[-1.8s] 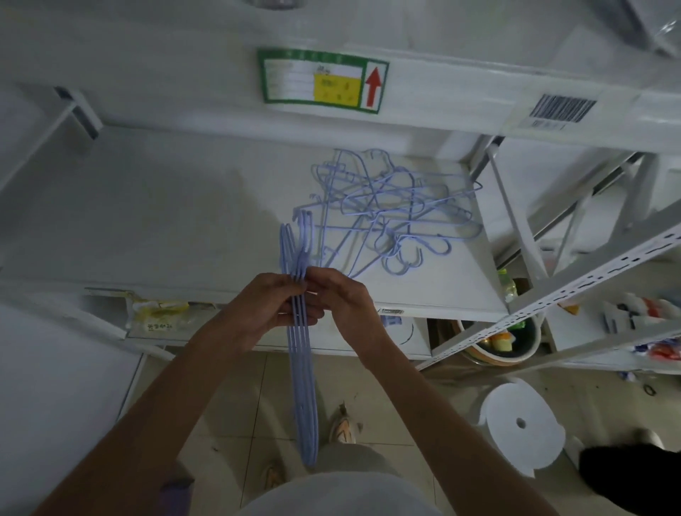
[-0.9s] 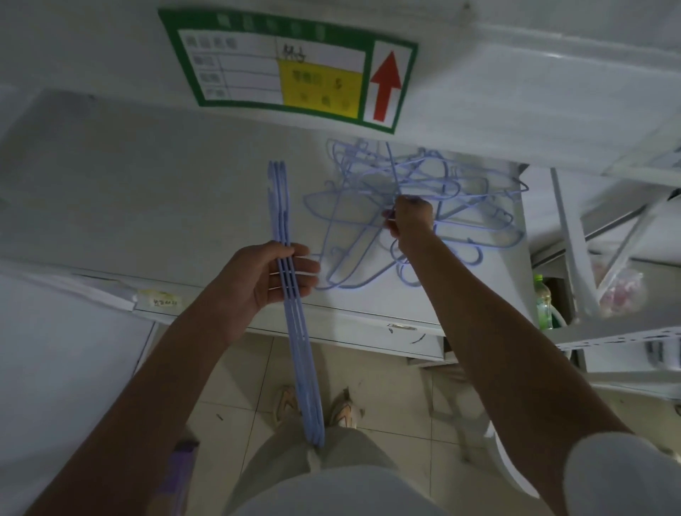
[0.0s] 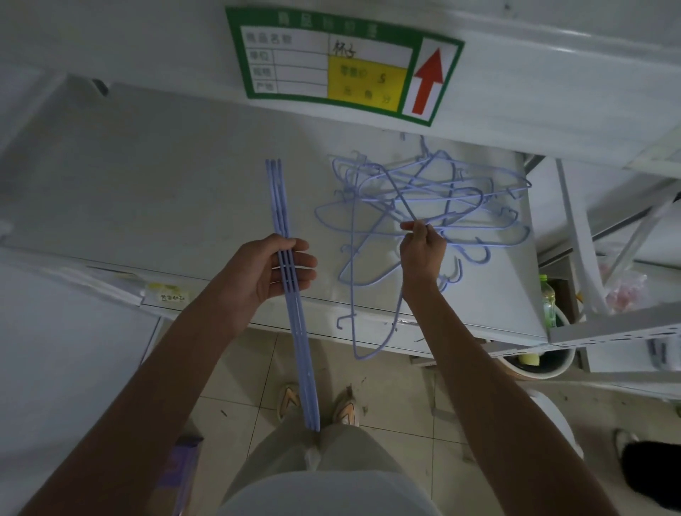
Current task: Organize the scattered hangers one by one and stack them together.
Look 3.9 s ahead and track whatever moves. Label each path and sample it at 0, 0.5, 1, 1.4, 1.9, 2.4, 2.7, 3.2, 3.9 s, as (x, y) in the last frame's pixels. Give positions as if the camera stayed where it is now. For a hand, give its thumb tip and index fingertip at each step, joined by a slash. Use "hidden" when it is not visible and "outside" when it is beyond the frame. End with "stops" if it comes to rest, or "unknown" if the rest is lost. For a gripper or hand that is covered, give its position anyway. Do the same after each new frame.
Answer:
bunch of blue hangers: (294, 295) (294, 298) (282, 295) (273, 288) (279, 275) (299, 270) (310, 271) (367, 306) (370, 326)
blue plastic hanger: (381, 247) (380, 243) (361, 221) (336, 230) (322, 251) (307, 271) hidden hidden hidden
left hand: (289, 244)/(310, 250) (291, 252)/(311, 259) (281, 250)/(299, 258) (267, 238)/(285, 247) (280, 226)/(296, 231) (298, 231)/(313, 228) (317, 229)/(330, 227) (359, 257)/(379, 255) (362, 275)/(378, 270)
right hand: (419, 230)/(399, 230) (423, 218)/(408, 215) (383, 190)/(372, 187) (357, 188)/(344, 189) (319, 202)/(317, 211) (317, 231)/(304, 218) (419, 223)/(408, 220) (421, 212)/(416, 195) (464, 273)/(450, 274)

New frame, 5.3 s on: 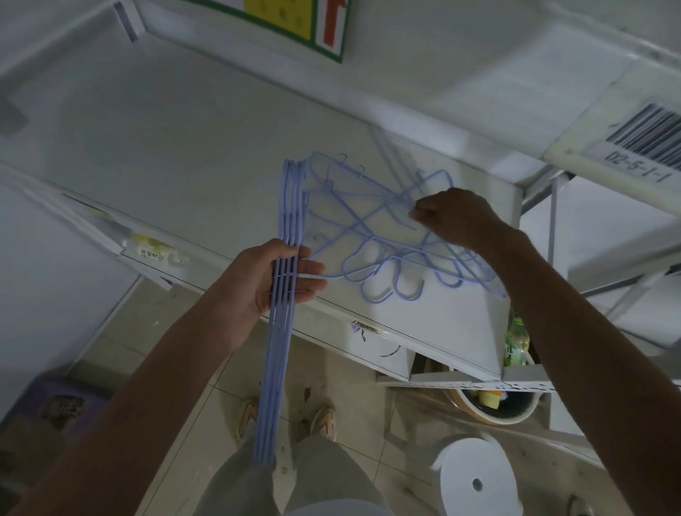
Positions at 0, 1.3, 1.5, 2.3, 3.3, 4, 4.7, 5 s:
bunch of blue hangers: (282, 303) (265, 296) (275, 288) (271, 264) (268, 250) (297, 283) (285, 276) (282, 264)
small bunch of blue hangers: (399, 223) (387, 207) (400, 205) (415, 229) (352, 236) (327, 273) (316, 274) (306, 262)
left hand: (291, 250)/(313, 257) (278, 231)/(298, 240) (286, 220)/(305, 230) (279, 199)/(301, 210) (310, 190)/(323, 214) (330, 225)/(351, 244) (304, 234)/(325, 239) (290, 216)/(310, 226)
right hand: (413, 211)/(424, 217) (401, 180)/(405, 192) (411, 158)/(407, 165) (423, 182)/(412, 185) (365, 147)/(374, 202) (348, 228)/(324, 239) (325, 224)/(314, 228) (299, 208)/(287, 217)

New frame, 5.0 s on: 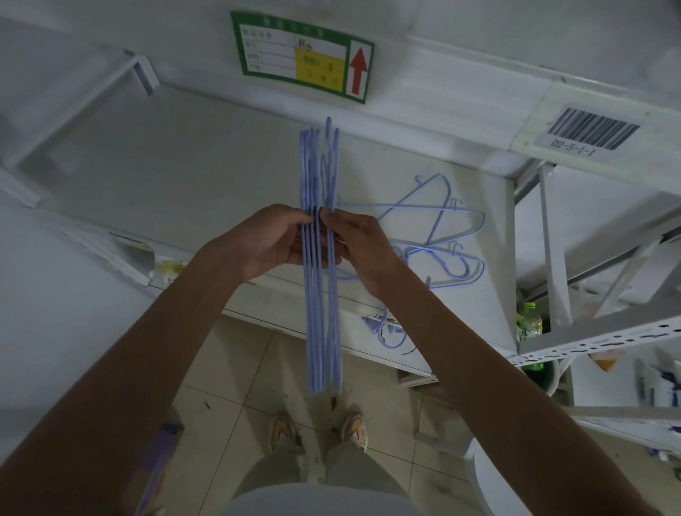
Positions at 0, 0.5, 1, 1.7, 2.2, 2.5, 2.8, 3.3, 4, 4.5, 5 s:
bunch of blue hangers: (313, 264) (287, 234) (278, 236) (277, 224) (262, 232) (245, 244) (230, 261) (229, 268) (264, 284) (275, 282) (298, 279)
left hand: (316, 222)/(333, 230) (282, 200)/(296, 208) (277, 227)/(291, 225) (285, 226)/(297, 231) (264, 219)/(282, 224) (250, 228)/(267, 228) (239, 243)/(256, 249) (249, 238)/(264, 242) (274, 256)/(296, 256) (291, 250)/(313, 260) (314, 237)/(333, 254)
right hand: (323, 215)/(312, 225) (280, 198)/(269, 203) (270, 211)/(263, 212) (276, 201)/(269, 201) (254, 201)/(251, 206) (239, 200)/(234, 204) (228, 213)/(223, 218) (242, 212)/(227, 222) (268, 234)/(263, 238) (292, 229)/(281, 261) (332, 234)/(315, 237)

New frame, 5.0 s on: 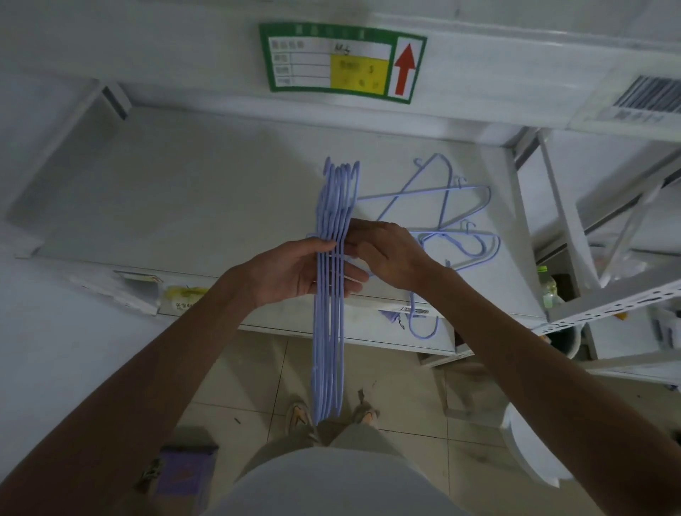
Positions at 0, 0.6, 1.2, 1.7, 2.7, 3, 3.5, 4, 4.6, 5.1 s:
bunch of blue hangers: (331, 289) (352, 288) (354, 291) (337, 292) (303, 285) (291, 291) (253, 272) (227, 301) (248, 294) (273, 312)
blue plastic hanger: (424, 253) (424, 253) (424, 253) (424, 253) (408, 256) (425, 242) (407, 233) (324, 270) (289, 286) hidden
left hand: (342, 245)/(362, 258) (354, 221)/(377, 246) (359, 221)/(380, 241) (347, 239)/(366, 255) (304, 242)/(331, 244) (286, 242)/(316, 241) (246, 216)/(276, 214) (226, 253)/(256, 253) (246, 248)/(274, 236) (265, 273)/(290, 262)
right hand: (359, 238)/(338, 243) (369, 238)/(368, 256) (385, 218)/(363, 246) (444, 269)/(432, 267) (420, 277)/(426, 274) (449, 249)/(449, 244) (436, 217)/(444, 225) (313, 222)/(297, 222) (263, 222)/(255, 235) (281, 252)/(271, 248)

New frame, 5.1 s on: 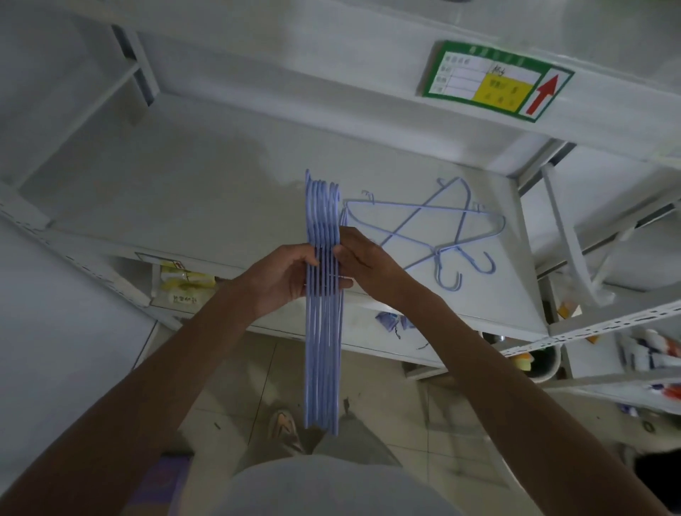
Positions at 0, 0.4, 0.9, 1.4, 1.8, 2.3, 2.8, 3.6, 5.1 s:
bunch of blue hangers: (323, 303) (352, 299) (357, 295) (357, 297) (366, 295) (383, 291) (405, 284) (408, 273) (436, 285)
blue plastic hanger: (431, 229) (431, 229) (430, 229) (433, 228) (428, 231) (425, 230) (442, 227) (438, 285) hidden
blue plastic hanger: (428, 225) (428, 225) (428, 225) (435, 219) (431, 228) (426, 226) (444, 224) (441, 289) hidden
left hand: (324, 264)/(346, 256) (354, 255)/(379, 255) (353, 250)/(368, 253) (350, 244)/(359, 244) (354, 247)/(367, 248) (369, 242)/(401, 245) (401, 235)/(426, 242) (430, 230)/(440, 241) (444, 242)/(463, 239)
right hand: (335, 247)/(322, 243) (393, 256)/(388, 237) (437, 259)/(452, 264) (471, 260)/(475, 263) (471, 253)/(475, 254) (467, 254)/(469, 249) (470, 245)/(477, 231) (482, 203)/(481, 193) (470, 216)/(482, 205)

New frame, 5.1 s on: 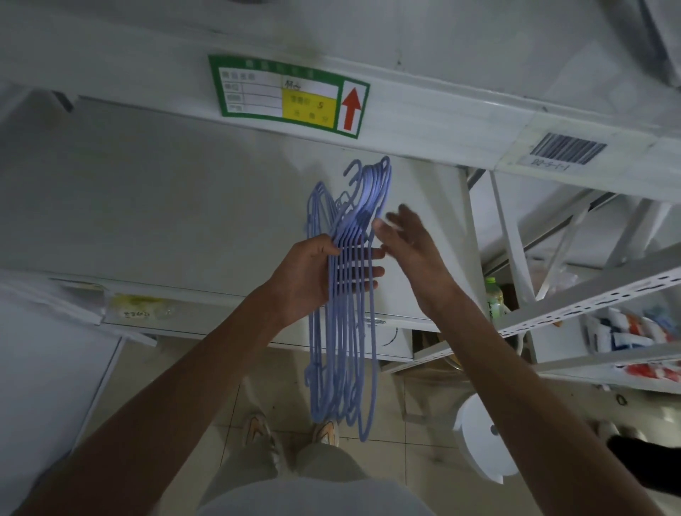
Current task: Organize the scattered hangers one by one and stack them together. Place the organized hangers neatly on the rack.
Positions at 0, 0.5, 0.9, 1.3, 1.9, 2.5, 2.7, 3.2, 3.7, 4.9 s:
bunch of blue hangers: (343, 298) (342, 316) (338, 315) (346, 314) (352, 310) (361, 251) (355, 243) (356, 246) (368, 245) (391, 211)
left hand: (345, 254)/(372, 246) (350, 271)/(375, 269) (342, 290)/(367, 284) (352, 273)/(367, 279) (356, 290)/(369, 292) (379, 256)/(388, 250) (373, 250)/(377, 246) (373, 255)/(378, 252) (385, 253)/(389, 249) (373, 196)/(370, 182)
right hand: (372, 224)/(397, 208) (349, 254)/(339, 272) (330, 265)/(316, 271) (339, 253)/(320, 256) (339, 267)/(327, 263) (340, 218)/(329, 217) (337, 214)/(327, 214) (337, 224)/(343, 229) (334, 231)/(353, 215) (394, 209)/(403, 201)

